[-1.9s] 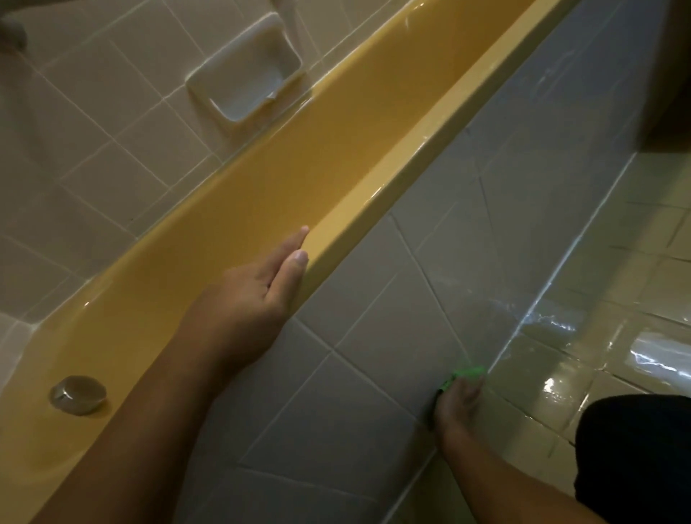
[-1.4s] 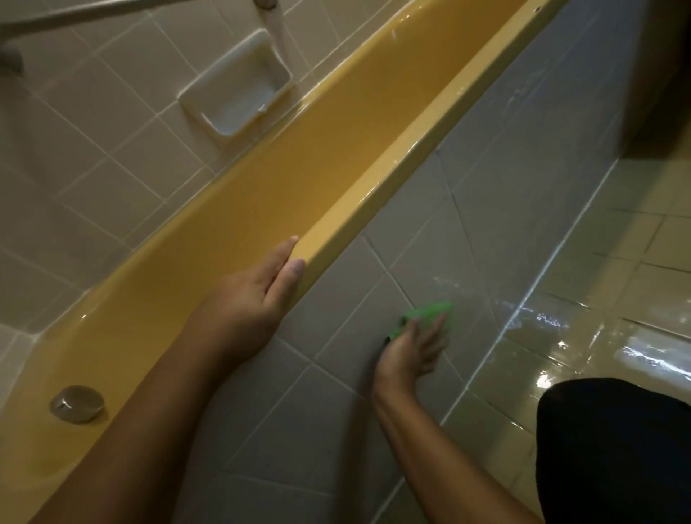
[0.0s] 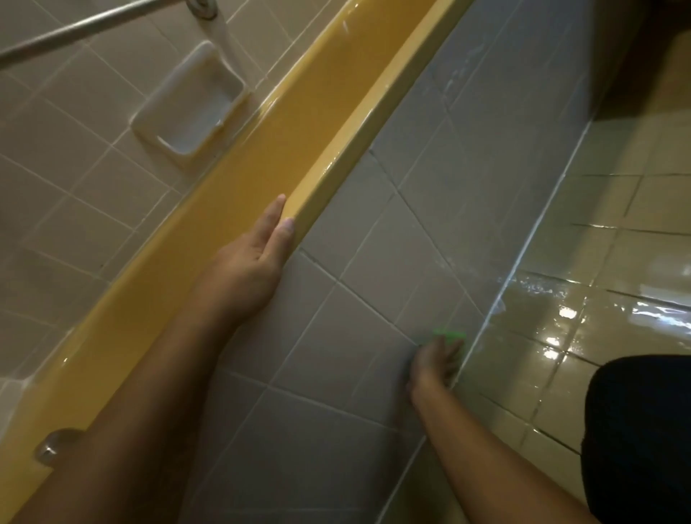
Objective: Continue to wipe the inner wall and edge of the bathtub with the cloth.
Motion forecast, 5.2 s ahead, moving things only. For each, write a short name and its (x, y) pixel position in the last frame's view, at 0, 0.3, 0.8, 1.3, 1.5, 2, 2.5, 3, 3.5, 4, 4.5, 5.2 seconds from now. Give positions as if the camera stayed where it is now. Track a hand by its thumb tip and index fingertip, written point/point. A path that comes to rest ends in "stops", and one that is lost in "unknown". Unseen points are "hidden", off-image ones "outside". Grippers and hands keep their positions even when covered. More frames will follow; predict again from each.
green cleaning cloth: (445, 342) (376, 224) (418, 246) (464, 325) (446, 291) (373, 166) (463, 261) (450, 266) (377, 146) (478, 274) (427, 196) (467, 178)
left hand: (287, 217)/(283, 189) (307, 199)/(301, 170) (325, 161)/(323, 140) (334, 154)/(333, 128) (340, 150)/(337, 123) (324, 140)/(337, 118) (332, 144)/(341, 116) (336, 144)/(342, 116) (343, 128)/(349, 105) (354, 120)/(361, 94) (365, 105)/(371, 84) (385, 80)/(389, 57)
right hand: (441, 333)/(456, 341) (362, 238)/(381, 210) (412, 257)/(433, 230) (464, 324)/(483, 325) (438, 292)/(455, 290) (352, 198)/(372, 148) (460, 262)/(478, 251) (446, 262)/(468, 265) (364, 175)/(383, 129) (474, 277)/(493, 268) (415, 213)/(437, 189) (465, 182)/(484, 162)

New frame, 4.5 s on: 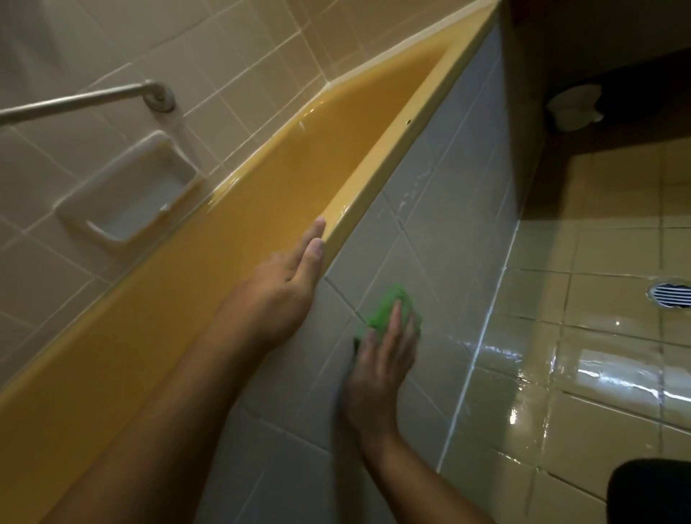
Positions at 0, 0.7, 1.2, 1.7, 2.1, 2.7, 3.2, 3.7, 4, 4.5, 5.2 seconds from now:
green cleaning cloth: (387, 314) (424, 289) (452, 372) (368, 254) (384, 176) (467, 343) (435, 251) (404, 208) (409, 211) (429, 225) (417, 186)
left hand: (319, 239)/(326, 212) (340, 215)/(344, 186) (357, 224)/(351, 184) (353, 182)/(357, 168) (369, 172)/(370, 153) (396, 158)/(391, 135) (393, 159)/(389, 138) (390, 153)/(390, 139) (388, 142)/(386, 139) (388, 142)/(386, 137) (391, 133)/(389, 130)
right hand: (375, 335)/(395, 305) (423, 296)/(439, 272) (453, 361)/(458, 366) (358, 281)/(376, 241) (382, 202)/(394, 160) (466, 332)/(469, 334) (434, 249)/(448, 235) (407, 193)/(432, 164) (407, 195)/(418, 189) (434, 196)/(437, 197) (404, 186)/(435, 160)

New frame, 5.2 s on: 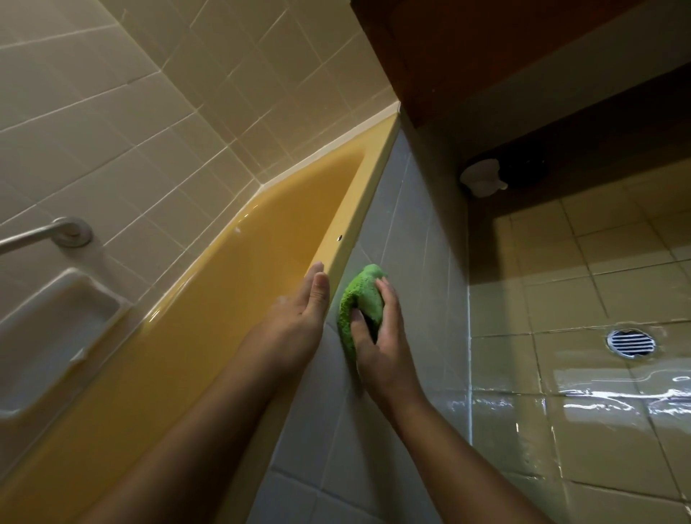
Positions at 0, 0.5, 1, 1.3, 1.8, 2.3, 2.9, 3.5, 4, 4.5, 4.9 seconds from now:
green cleaning cloth: (362, 306) (364, 289) (449, 407) (395, 318) (389, 269) (448, 385) (384, 242) (432, 315) (439, 329) (379, 201) (439, 305)
left hand: (321, 269)/(321, 253) (325, 255)/(329, 240) (338, 252)/(334, 236) (343, 239)/(336, 227) (356, 204)/(345, 206) (360, 214)/(347, 208) (354, 211)/(346, 207) (368, 198)/(354, 197) (370, 206)/(353, 197) (379, 184)/(352, 189) (384, 178)/(357, 181)
right hand: (348, 311)/(375, 274) (364, 292)/(367, 262) (453, 398)/(458, 399) (397, 321)/(396, 308) (392, 267)/(395, 245) (459, 365)/(452, 383) (380, 238)/(387, 223) (437, 306)/(442, 302) (452, 319)/(453, 329) (381, 206)/(378, 185) (445, 291)/(447, 289)

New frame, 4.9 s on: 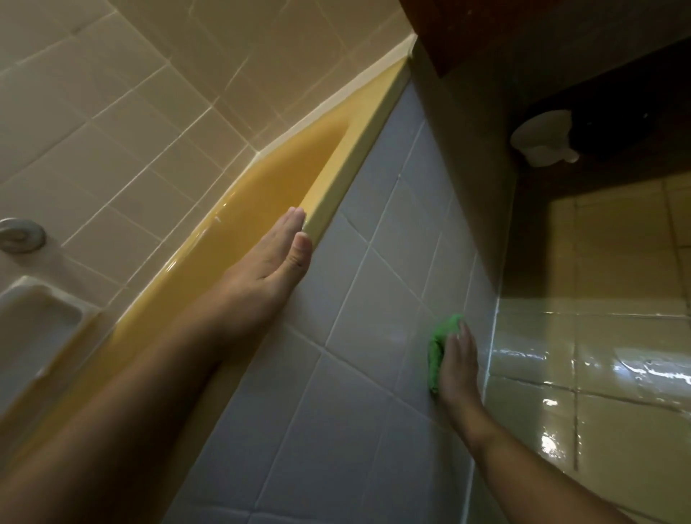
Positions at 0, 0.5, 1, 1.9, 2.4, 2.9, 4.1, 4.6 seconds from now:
green cleaning cloth: (443, 348) (422, 330) (367, 238) (433, 339) (349, 201) (391, 193) (370, 156) (459, 242)
left hand: (304, 233)/(300, 201) (310, 230)/(304, 200) (299, 205)/(313, 185) (321, 203)/(321, 176) (317, 158)/(332, 151) (339, 121)/(354, 120) (347, 105)/(358, 116) (389, 130)/(365, 103)
right hand: (450, 335)/(458, 321) (437, 325)/(439, 321) (368, 240)/(374, 201) (446, 320)/(451, 321) (334, 212)/(347, 170) (392, 179)/(401, 156) (367, 162)/(372, 126) (461, 232)/(467, 224)

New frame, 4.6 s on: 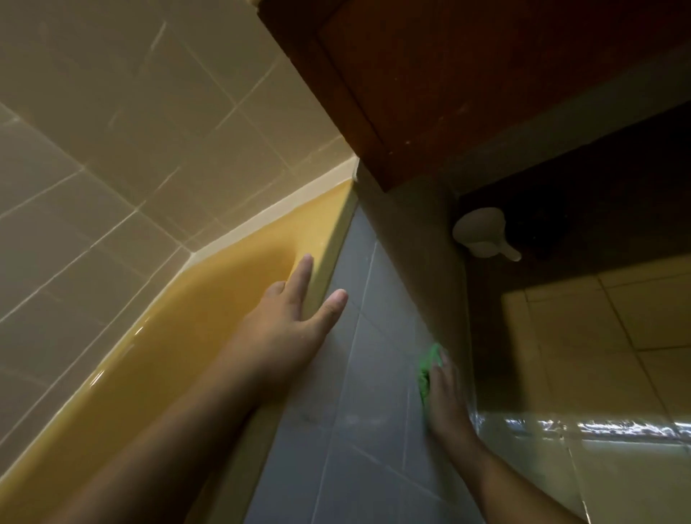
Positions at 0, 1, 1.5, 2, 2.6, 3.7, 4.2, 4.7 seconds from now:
green cleaning cloth: (431, 372) (349, 244) (444, 355) (420, 291) (423, 313) (350, 219) (359, 226) (369, 234)
left hand: (345, 290)/(312, 246) (329, 225)/(322, 224) (350, 217)/(334, 199) (349, 216)/(331, 200) (336, 211)/(328, 203) (321, 214)/(313, 208) (337, 205)/(318, 203) (331, 202)/(311, 205)
right hand: (432, 364)/(434, 344) (345, 257)/(345, 224) (445, 342)/(447, 351) (419, 280)/(423, 288) (423, 308)/(422, 310) (356, 216)/(353, 189) unknown

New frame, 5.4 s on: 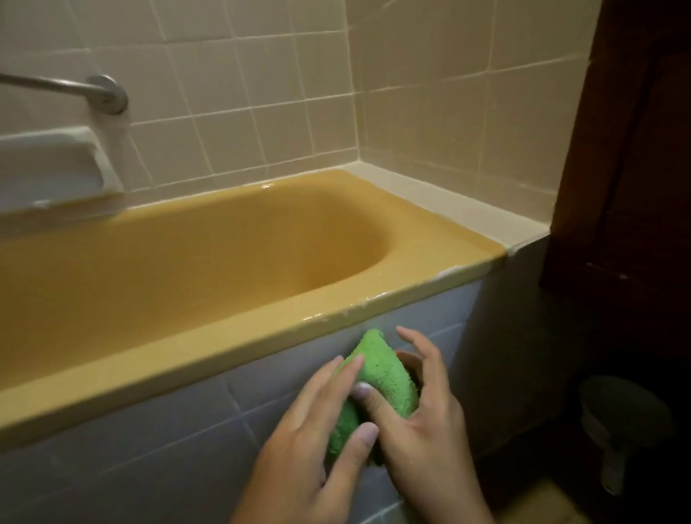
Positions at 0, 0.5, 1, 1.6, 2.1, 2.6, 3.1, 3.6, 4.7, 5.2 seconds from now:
green cleaning cloth: (373, 391) outside (318, 517) outside outside outside outside outside outside outside
left hand: (373, 430)/(365, 349) (305, 466)/(310, 463) (271, 495)/(286, 487) (349, 498)/(340, 459) (270, 497)/(278, 481) (270, 495)/(257, 461) (278, 492)/(280, 444) outside/(299, 450) outside/(318, 509) outside/(265, 493)
right hand: (354, 390)/(390, 335) (353, 501)/(361, 406) (372, 431)/(332, 426) (353, 498)/(361, 416) (390, 450)/(391, 409) (364, 515)/(374, 450) outside/(360, 470) (324, 523)/(311, 507) (374, 523)/(379, 420) outside/(366, 458)

